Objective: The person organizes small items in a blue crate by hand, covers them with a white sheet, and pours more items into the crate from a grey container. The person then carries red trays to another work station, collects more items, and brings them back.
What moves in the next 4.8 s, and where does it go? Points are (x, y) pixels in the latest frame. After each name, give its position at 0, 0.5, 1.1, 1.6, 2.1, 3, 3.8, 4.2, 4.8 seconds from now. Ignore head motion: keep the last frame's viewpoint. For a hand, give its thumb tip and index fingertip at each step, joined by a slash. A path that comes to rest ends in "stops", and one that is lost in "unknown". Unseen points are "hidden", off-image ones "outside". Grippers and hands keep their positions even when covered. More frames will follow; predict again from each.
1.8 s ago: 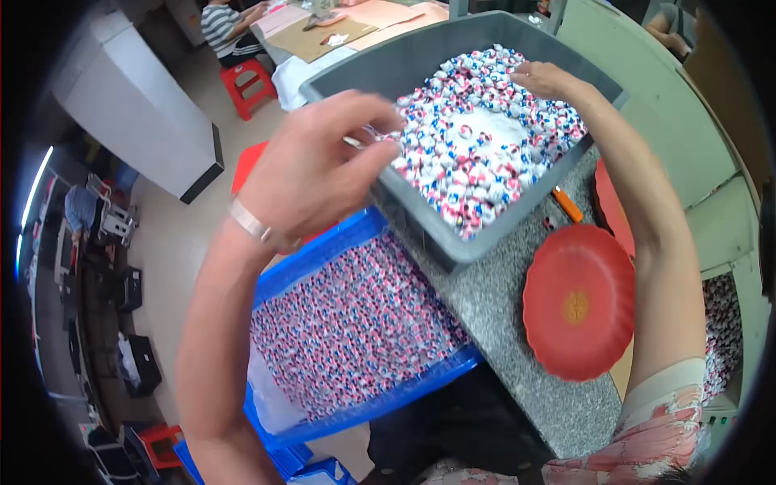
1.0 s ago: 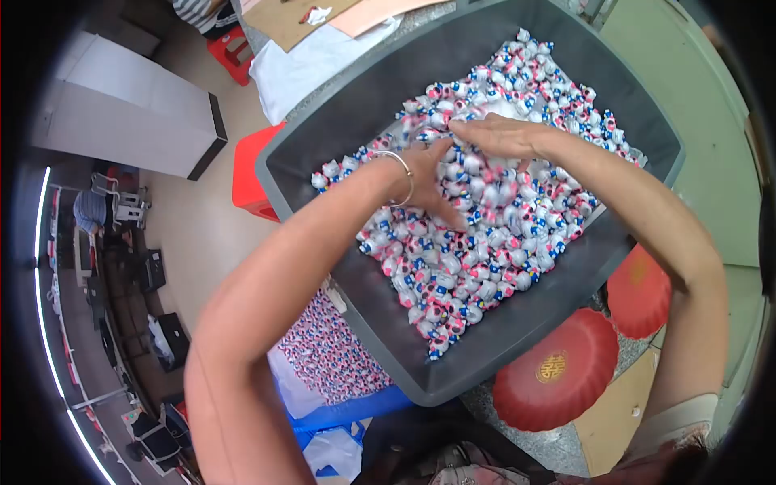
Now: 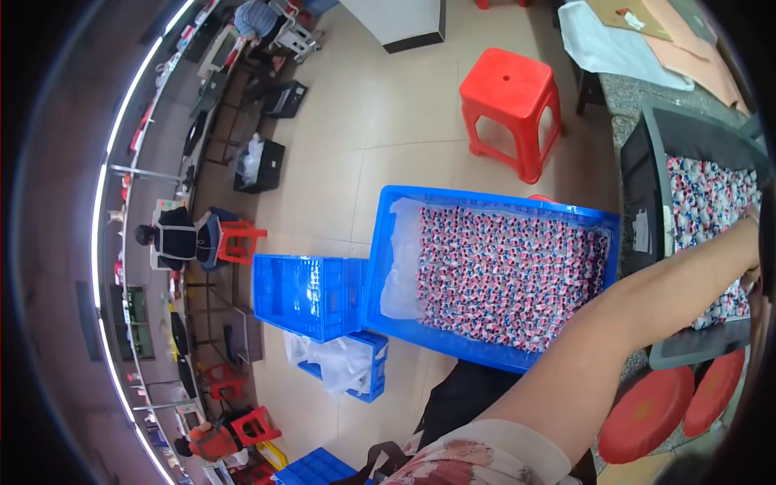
handful of small white, pink and blue figurines: (620, 250) (442, 262) (730, 315) (669, 395) (642, 437) (543, 430) (438, 319) (448, 328) (448, 319)
small bunch of white, pink and blue figurines: hidden hidden hidden hidden (665, 386) (652, 394) stops
left hand: (739, 257)/(752, 220) (433, 284)/(437, 243) (697, 323)/(740, 299) (659, 396)/(688, 378) (642, 414)/(649, 406) (530, 438)/(531, 433) (397, 305)/(398, 290) (406, 307)/(402, 301) (416, 298)/(410, 291)

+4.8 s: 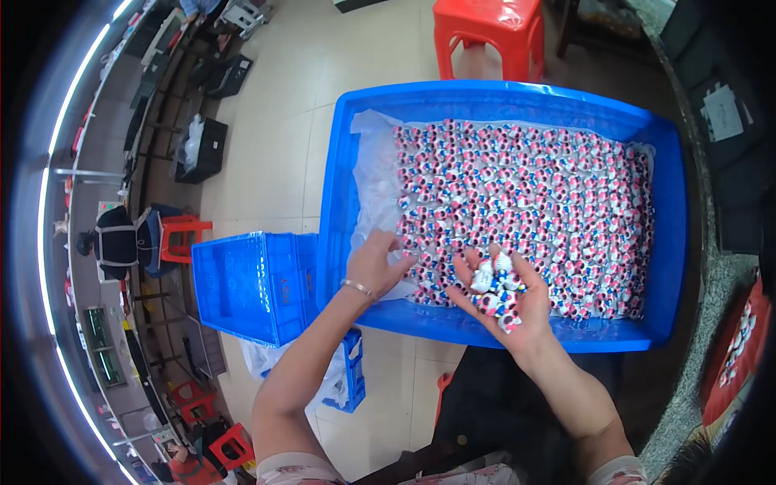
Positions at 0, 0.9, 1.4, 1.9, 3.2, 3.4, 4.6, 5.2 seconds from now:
handful of small white, pink and blue figurines: (497, 289) (495, 296) (508, 292) (502, 312) (544, 369) (539, 363) (526, 460) (590, 467)
small white, pink and blue figurine: hidden hidden hidden (472, 318) (398, 300) (397, 299) hidden hidden
left hand: (411, 262)/(397, 250) (397, 292)/(395, 277) (421, 286)/(424, 269) (474, 332)/(483, 310) (399, 315)/(406, 304) (395, 309)/(404, 299) outside (574, 484)/outside
right hand: (514, 252)/(494, 248) (512, 256)/(491, 254) (524, 256)/(501, 251) (517, 277)/(492, 271) (567, 332)/(548, 334) (560, 325)/(542, 326) (555, 444)/(533, 443) (624, 447)/(606, 452)

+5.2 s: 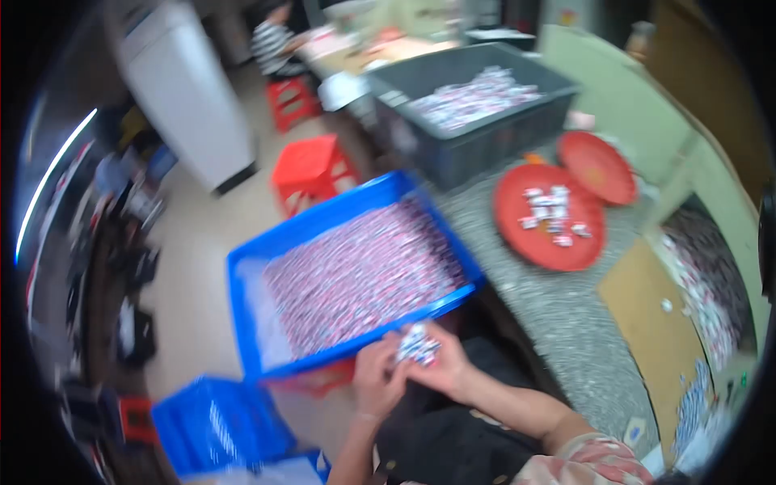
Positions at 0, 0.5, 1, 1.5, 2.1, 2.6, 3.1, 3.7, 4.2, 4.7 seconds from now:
handful of small white, pink and blue figurines: (416, 346) (414, 338) (374, 335) (346, 333) (361, 296) (371, 282) (370, 275) (372, 271) (374, 270) (375, 265)
left hand: (406, 358)/(399, 346) (282, 482)/(389, 456) unknown
right hand: (429, 319)/(407, 325) (423, 310)/(406, 317) (377, 304)/(355, 312) (346, 310)/(334, 320) (362, 274)/(350, 284) (376, 262)/(364, 270) (377, 257)/(364, 263) (380, 252)/(365, 257) (381, 251)/(367, 255) (383, 247)/(369, 252)

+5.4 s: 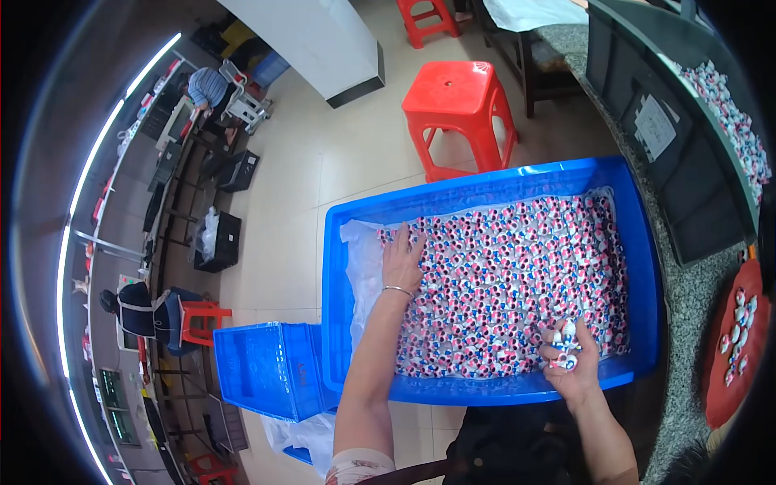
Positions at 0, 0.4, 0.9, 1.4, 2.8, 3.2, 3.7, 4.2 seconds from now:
handful of small white, pink and blue figurines: (564, 346) (571, 343) (580, 342) (590, 337) (599, 332) stops
left hand: (411, 261)/(424, 233) (430, 261)/(444, 237) (454, 262)/(470, 235) (484, 255)/(502, 228) (548, 236)/(570, 215) (563, 231)/(583, 211) (579, 229)/(599, 213) (601, 227)/(614, 218)
right hand: (582, 316)/(565, 323) (587, 314)/(569, 322) (595, 313)/(577, 320) (602, 309)/(585, 317) (609, 304)/(594, 308) (609, 304)/(592, 307) (607, 302)/(593, 306) (610, 302)/(598, 304)

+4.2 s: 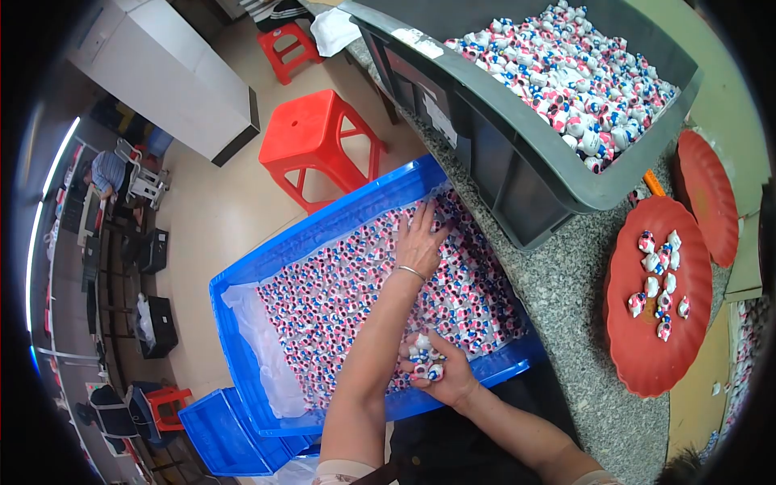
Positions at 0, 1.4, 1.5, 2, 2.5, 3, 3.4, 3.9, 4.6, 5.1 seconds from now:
handful of small white, pink and blue figurines: (426, 359) (312, 404) (312, 400) (302, 363) (312, 366) (309, 368) (312, 358) (308, 371) (311, 361) (311, 375)
small white, pink and blue figurine: hidden hidden hidden hidden hidden hidden (302, 351) (257, 350) hidden hidden
left hand: (430, 244)/(445, 228) (246, 334)/(241, 322) (245, 326)/(241, 314) (244, 307)/(242, 301) (294, 375)/(287, 360) (250, 321)/(244, 311) (283, 358)/(280, 344) (265, 355)/(259, 342) (250, 328)/(246, 315) (292, 376)/(289, 364)
right hand: (431, 331)/(413, 338) (304, 377)/(297, 393) (304, 374)/(298, 391) (302, 337)/(288, 347) (311, 341)/(299, 347) (311, 342)/(297, 351) (312, 335)/(301, 341) (306, 350)/(294, 356) (310, 337)/(296, 343) (306, 355)/(297, 361)

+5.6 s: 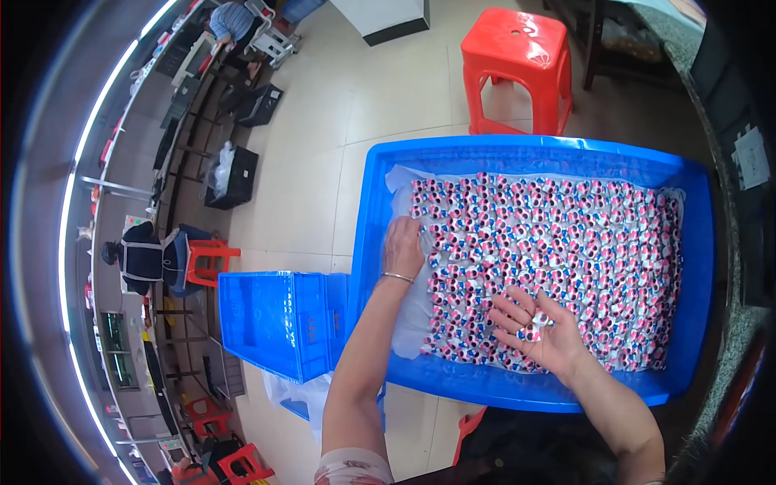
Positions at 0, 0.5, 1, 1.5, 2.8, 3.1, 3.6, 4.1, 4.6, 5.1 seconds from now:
small bunch of white, pink and blue figurines: hidden hidden hidden hidden hidden hidden hidden hidden outside (507, 408)
small white, pink and blue figurine: hidden hidden hidden hidden hidden hidden hidden hidden (536, 480) (398, 302)
left hand: (416, 237)/(417, 224) (523, 332)/(525, 311) (444, 283)/(444, 270) (421, 235)/(407, 235) (444, 245)/(437, 237) (517, 311)/(516, 303) (486, 467)/(488, 460) outside/(558, 478) outside/(554, 466) (406, 308)/(393, 299)
right hand: (543, 291)/(509, 291) (548, 284)/(516, 281) (541, 303)/(531, 309) (550, 290)/(527, 301) (685, 448)/(684, 435) unknown

